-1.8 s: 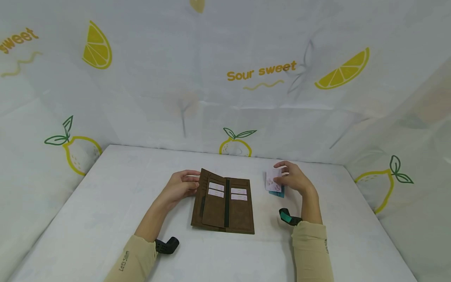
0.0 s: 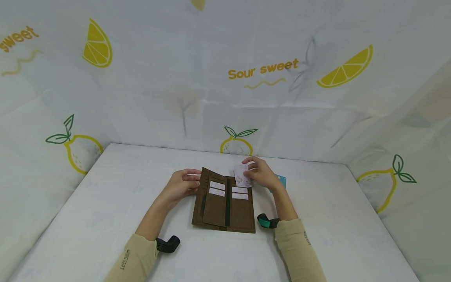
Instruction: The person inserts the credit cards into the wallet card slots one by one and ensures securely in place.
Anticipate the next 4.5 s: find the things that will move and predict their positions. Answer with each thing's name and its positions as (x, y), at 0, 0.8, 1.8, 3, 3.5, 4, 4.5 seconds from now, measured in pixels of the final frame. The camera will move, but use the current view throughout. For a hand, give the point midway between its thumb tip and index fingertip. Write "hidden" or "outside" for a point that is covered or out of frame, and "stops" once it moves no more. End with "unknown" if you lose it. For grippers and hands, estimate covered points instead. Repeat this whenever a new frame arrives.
pale pink credit card: (242, 175) (240, 177) (238, 182) stops
right hand: (249, 169) (248, 172) (247, 181) (250, 179) (272, 173) (283, 180) (283, 182)

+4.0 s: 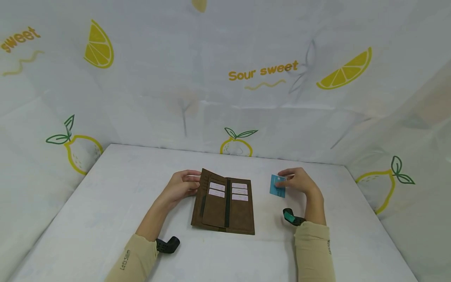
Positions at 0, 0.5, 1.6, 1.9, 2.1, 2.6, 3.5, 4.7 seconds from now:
blue credit card: (278, 186) (277, 186) (266, 175) (260, 169) (254, 168) (238, 170) (225, 171) (221, 173)
right hand: (283, 181) (282, 183) (274, 167) (269, 162) (264, 161) (250, 164) (236, 166) (231, 170)

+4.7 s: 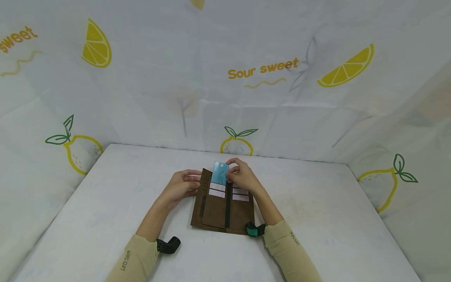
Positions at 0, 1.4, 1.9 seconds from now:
right hand: (232, 170) (229, 184) (229, 185)

